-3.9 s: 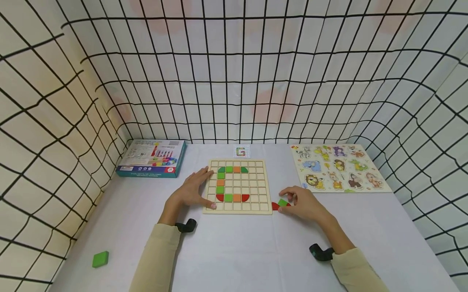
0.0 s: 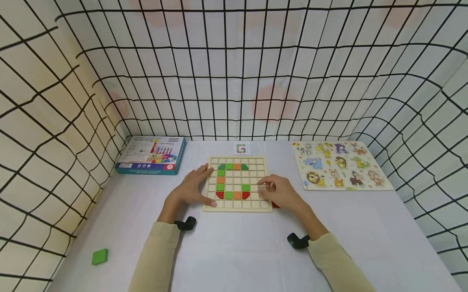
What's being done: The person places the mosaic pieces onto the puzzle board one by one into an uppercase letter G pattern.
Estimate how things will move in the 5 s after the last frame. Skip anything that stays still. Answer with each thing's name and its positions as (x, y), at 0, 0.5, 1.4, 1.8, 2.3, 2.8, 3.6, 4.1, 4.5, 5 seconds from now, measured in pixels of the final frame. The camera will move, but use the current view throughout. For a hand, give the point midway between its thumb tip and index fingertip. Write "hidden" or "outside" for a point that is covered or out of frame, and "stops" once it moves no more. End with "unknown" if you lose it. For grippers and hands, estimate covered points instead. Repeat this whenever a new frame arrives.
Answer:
red quarter-circle mosaic tile: hidden hidden (291, 205) (290, 204) (287, 200) (280, 189) (257, 181) (248, 178) stops
right hand: (261, 188) (273, 194) (293, 206) (293, 205) (292, 202) (284, 192) (260, 183) (250, 180) stops

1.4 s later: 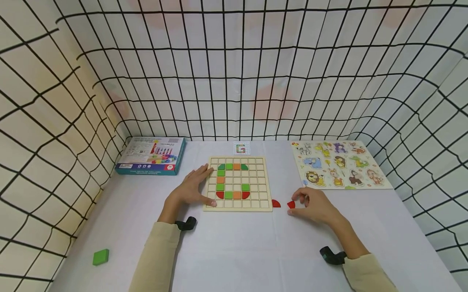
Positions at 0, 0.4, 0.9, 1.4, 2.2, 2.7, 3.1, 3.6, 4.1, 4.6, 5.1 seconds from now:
red quarter-circle mosaic tile: (291, 204) (289, 203) (287, 199) (280, 189) (257, 181) (247, 178) (245, 179) stops
right hand: (293, 206) (292, 204) (291, 201) (284, 191) (260, 182) (250, 179) (249, 180) (248, 179) (257, 181) (274, 189) (281, 204)

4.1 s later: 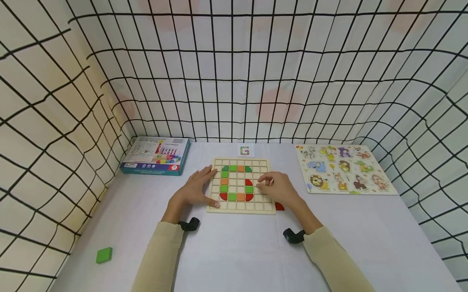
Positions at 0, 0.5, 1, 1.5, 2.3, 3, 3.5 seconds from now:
red quarter-circle mosaic tile: (279, 207) (279, 207) (279, 207) (279, 201) (278, 194) (259, 182) (248, 179)
right hand: (260, 184) (277, 191) (284, 207) (285, 203) (283, 195) (264, 183) (252, 180)

